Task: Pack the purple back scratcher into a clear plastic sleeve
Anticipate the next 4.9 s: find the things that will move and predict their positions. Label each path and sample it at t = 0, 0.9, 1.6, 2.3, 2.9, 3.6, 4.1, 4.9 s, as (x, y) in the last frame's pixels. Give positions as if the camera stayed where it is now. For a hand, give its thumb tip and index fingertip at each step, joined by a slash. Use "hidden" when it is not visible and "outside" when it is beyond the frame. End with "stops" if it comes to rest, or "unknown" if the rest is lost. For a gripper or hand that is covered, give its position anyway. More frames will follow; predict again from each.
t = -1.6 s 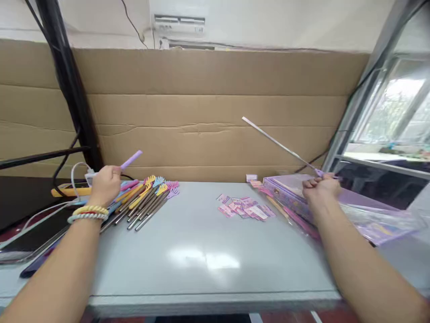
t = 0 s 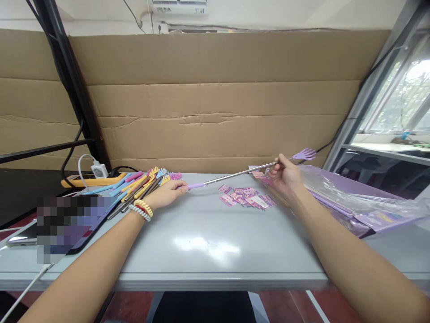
purple telescopic back scratcher: (242, 173) (255, 172) (249, 176) (215, 180) (211, 190) (218, 160) (213, 166) (208, 171)
purple handle grip: (189, 188) (206, 190) (206, 191) (181, 186) (195, 192) (157, 179) (129, 170) (126, 170)
left hand: (192, 188)/(187, 195) (209, 192)/(200, 201) (208, 193)/(200, 202) (188, 187)/(177, 195) (204, 194)/(204, 191) (151, 167)/(154, 168) (149, 171)/(152, 171) (147, 172)/(149, 166)
right hand: (278, 153)/(277, 160) (232, 174)/(232, 180) (222, 185)/(220, 185) (238, 175)/(243, 180) (220, 185)/(221, 189) (284, 152)/(288, 158) (296, 158)/(300, 160) (295, 162)/(299, 163)

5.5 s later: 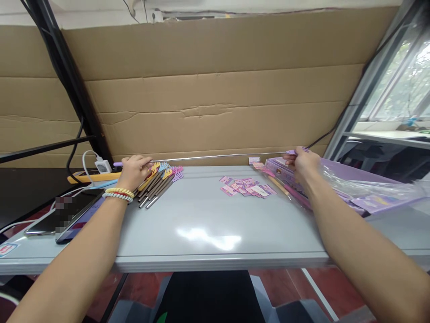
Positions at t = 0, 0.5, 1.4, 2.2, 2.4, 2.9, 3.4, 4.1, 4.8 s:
purple telescopic back scratcher: (210, 157) (205, 176) (214, 154) (209, 166) (203, 162) (211, 161) (215, 158) (202, 175) (191, 191)
purple handle grip: (128, 164) (181, 178) hidden (124, 169) (117, 164) (128, 168) (148, 171) (178, 177) (176, 204)
left hand: (153, 164)/(156, 163) (205, 178)/(202, 180) (146, 163)/(149, 163) (150, 165)/(143, 168) (144, 157)/(139, 166) (149, 169)/(149, 168) (152, 168)/(152, 166) (203, 178)/(198, 179) (196, 191)/(190, 197)
right hand: (292, 150)/(292, 151) (218, 173)/(224, 182) (303, 140)/(300, 150) (296, 151)/(299, 150) (291, 151)/(291, 148) (306, 146)/(299, 149) unknown

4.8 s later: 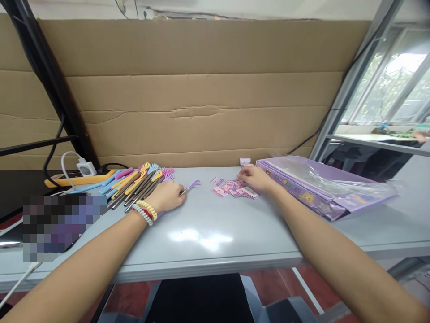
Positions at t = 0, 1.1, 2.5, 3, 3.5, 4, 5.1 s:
purple handle grip: (166, 207) (179, 213) stops
left hand: (186, 193)/(180, 199) (174, 182)/(166, 188) unknown
right hand: (239, 176)/(240, 179) (235, 182)/(237, 183) (232, 183)/(236, 186) (233, 183)/(236, 185) (234, 182)/(236, 183) (231, 183)/(234, 185) (244, 164)/(246, 174)

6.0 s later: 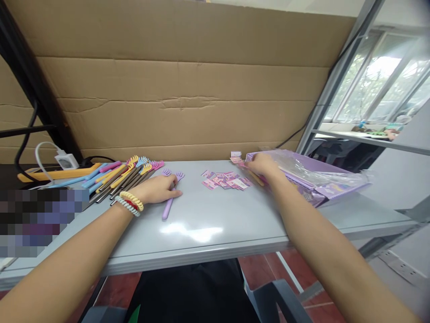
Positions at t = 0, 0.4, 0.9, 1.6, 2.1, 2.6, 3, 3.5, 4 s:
purple telescopic back scratcher: (172, 195) (172, 195) (172, 195) (172, 195) (172, 195) (172, 195) (171, 195) (175, 179) (194, 179)
purple handle grip: (169, 205) (169, 205) (169, 205) (169, 205) (169, 205) (169, 205) (167, 207) (176, 195) (207, 195)
clear plastic sleeve: hidden hidden (298, 167) (293, 161) (203, 167) (198, 179) (197, 181) (192, 180) (192, 180)
left hand: (183, 192)/(176, 188) (181, 192)/(177, 187) (181, 193)/(177, 187) (180, 192)/(177, 186) (179, 190)/(177, 181) (185, 190)/(172, 190) (178, 189)/(169, 195) (177, 172)/(173, 183) (199, 178)/(197, 180)
right hand: (246, 164)/(252, 165) (261, 160)/(269, 161) unknown

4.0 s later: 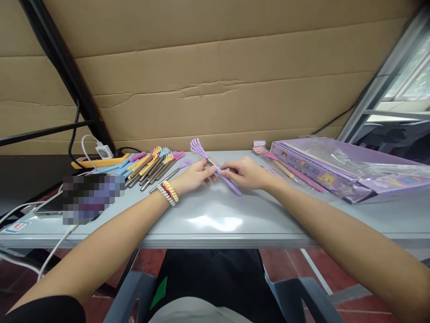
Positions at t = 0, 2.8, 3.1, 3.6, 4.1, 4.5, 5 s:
purple telescopic back scratcher: (215, 167) hidden (210, 183) (221, 217) (227, 207) (244, 150) (234, 164)
purple handle grip: (229, 183) hidden hidden (243, 217) (250, 212) hidden hidden
left hand: (220, 167)/(217, 169) (217, 172)/(214, 173) (207, 146)/(206, 149) (194, 146)/(195, 149) (192, 155)/(193, 156) (210, 176)/(210, 166) (211, 178)/(212, 172)

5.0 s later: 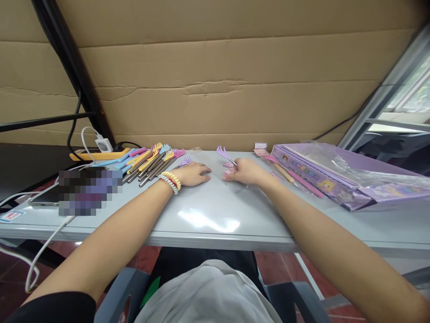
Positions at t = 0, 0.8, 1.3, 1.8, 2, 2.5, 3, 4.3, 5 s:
purple telescopic back scratcher: (234, 165) (228, 163) (240, 156) (244, 155) (243, 155) (239, 158) (232, 161) (228, 164) (225, 165)
clear plastic sleeve: (216, 164) (205, 150) (208, 131) (198, 122) (195, 121) (186, 123) (160, 120) (168, 129) (174, 115)
left hand: (211, 178)/(212, 172) (213, 175)/(215, 155) (208, 163)/(212, 144) (207, 155)/(200, 133) (205, 146)/(191, 134) (220, 162)/(216, 158) (199, 147)/(194, 152) (200, 137)/(199, 148) (210, 146)/(207, 151)
right hand: (223, 178)/(235, 173) (226, 175)/(232, 171) (224, 162)/(241, 163) (229, 164)/(244, 160) (228, 163)/(241, 161) (226, 165)/(241, 164) (229, 164)/(236, 172) (223, 167)/(228, 174) (220, 169)/(230, 175)

